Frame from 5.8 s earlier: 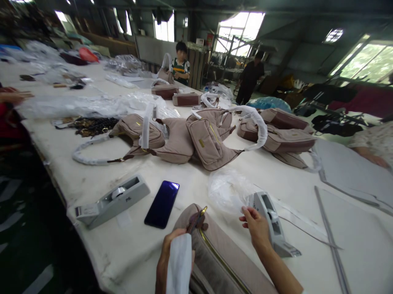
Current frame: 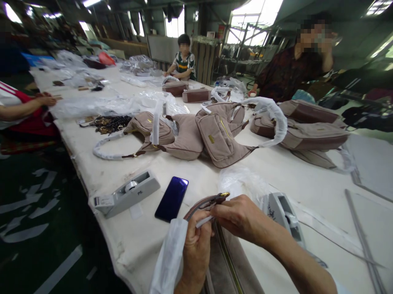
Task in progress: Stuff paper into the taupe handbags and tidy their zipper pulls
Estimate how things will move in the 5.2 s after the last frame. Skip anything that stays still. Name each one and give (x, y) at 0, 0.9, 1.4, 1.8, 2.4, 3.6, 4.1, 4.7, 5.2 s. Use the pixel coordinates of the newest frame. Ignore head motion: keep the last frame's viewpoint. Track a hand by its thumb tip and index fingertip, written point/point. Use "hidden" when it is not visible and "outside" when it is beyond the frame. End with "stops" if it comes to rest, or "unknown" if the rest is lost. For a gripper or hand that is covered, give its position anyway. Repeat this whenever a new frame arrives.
taupe handbag with gold zippers and white-wrapped strap: (224, 257) (230, 249) (236, 259) (233, 258) (234, 261) (232, 262) (229, 257) (225, 251) (223, 253)
small white paper piece: (204, 221) (215, 223) (216, 221) (215, 221) (216, 220) (214, 221) (218, 224) (217, 232) (219, 229)
left hand: (209, 218)/(211, 216) (209, 217)/(214, 213) (221, 222)/(216, 222) (220, 223)/(215, 222) (220, 222)/(214, 220) (219, 222)/(216, 223) (221, 224)/(223, 234) (220, 226)/(220, 231) (219, 231)/(220, 241)
right hand: (218, 215)/(215, 220) (226, 222)/(223, 217) (239, 224)/(234, 218) (330, 251)/(324, 255) (338, 254)/(332, 258) (327, 291)/outside (232, 233)/(237, 241) (221, 224)/(218, 229) (219, 228)/(225, 233)

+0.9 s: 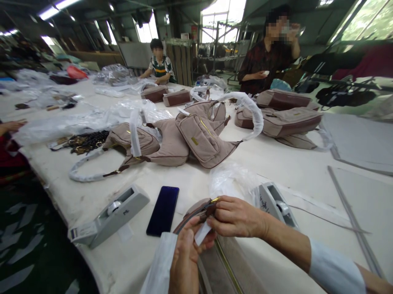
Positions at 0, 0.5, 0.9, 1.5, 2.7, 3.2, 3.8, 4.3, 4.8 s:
taupe handbag with gold zippers and white-wrapped strap: (220, 260) (227, 269) (226, 267) (228, 270) (225, 271) (219, 269) (215, 263) (213, 265) (207, 266)
small white paper piece: (203, 234) (204, 229) (204, 229) (206, 228) (204, 230) (206, 234) (205, 243) (207, 238) (211, 243)
left hand: (194, 229)/(201, 222) (209, 230)/(206, 230) (209, 232)/(205, 230) (209, 231)/(204, 228) (208, 230)/(207, 231) (208, 233)/(212, 244) (207, 236)/(209, 240) (206, 242)/(209, 252) (208, 251)/(217, 261)
right hand: (214, 229)/(210, 225) (226, 229)/(219, 224) (320, 233)/(316, 238) (327, 235)/(323, 239) (324, 274)/(336, 290) (217, 243)/(224, 250) (208, 233)/(206, 239) (208, 237)/(216, 241) (210, 246)/(212, 252)

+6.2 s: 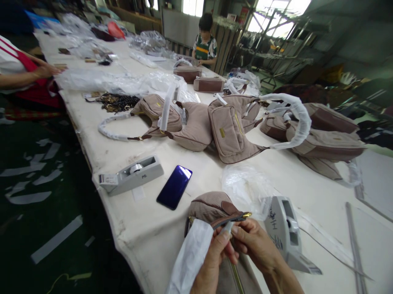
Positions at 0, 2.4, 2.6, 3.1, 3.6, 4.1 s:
taupe handbag with gold zippers and white-wrapped strap: (227, 249) (230, 253) (224, 248) (218, 258) (226, 261) (226, 262)
small white paper piece: hidden (265, 281) (206, 269) (187, 269) (178, 251) hidden
right hand: (230, 226)/(230, 235) (260, 265)/(259, 267) (207, 261)/(208, 265) (197, 244)/(189, 247) (204, 231)/(199, 237) (204, 234)/(200, 243)

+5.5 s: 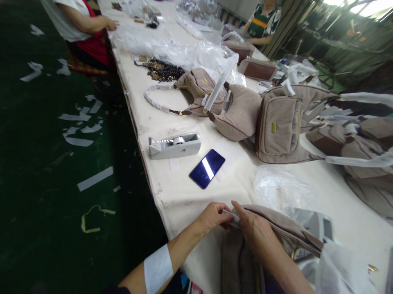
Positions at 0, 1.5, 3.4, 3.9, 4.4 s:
taupe handbag with gold zippers and white-wrapped strap: (261, 252) (272, 263) (280, 280) (278, 278) (275, 262)
small white paper piece: (231, 216) (235, 226) (236, 229) (234, 229) (242, 233)
left hand: (236, 217)/(233, 218) (239, 229)/(241, 229) (238, 230)/(232, 235) (238, 231)/(236, 230) (245, 234)/(244, 236)
right hand: (245, 220)/(231, 202) (247, 234)/(242, 236) outside outside (261, 269)/(259, 281)

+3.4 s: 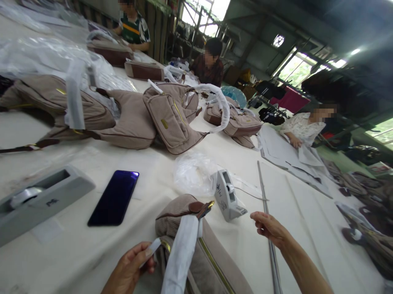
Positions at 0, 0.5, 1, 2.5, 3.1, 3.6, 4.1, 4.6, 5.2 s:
taupe handbag with gold zippers and white-wrapped strap: (200, 253) (198, 253) (189, 245) (191, 252) (191, 251) (198, 253) (192, 253) (191, 250) (188, 249)
small white paper piece: (154, 246) (153, 246) (161, 244) (164, 246) (165, 244) (168, 247) (164, 247) (159, 251) (159, 254)
left hand: (154, 246)/(154, 254) (155, 246)/(159, 244) (161, 244)/(166, 244) (161, 252)/(164, 254) (163, 251)/(162, 255) (164, 250)/(167, 252) (164, 248)/(160, 258) (159, 254)/(162, 261) (161, 255)/(162, 262)
right hand: (252, 214)/(256, 219) (244, 224)/(249, 230) (160, 279)/(170, 285) (164, 251)/(164, 250) (165, 247)/(167, 247) (181, 253)/(184, 249) (167, 256)/(171, 251) (159, 255)/(167, 260) (164, 258)/(166, 261)

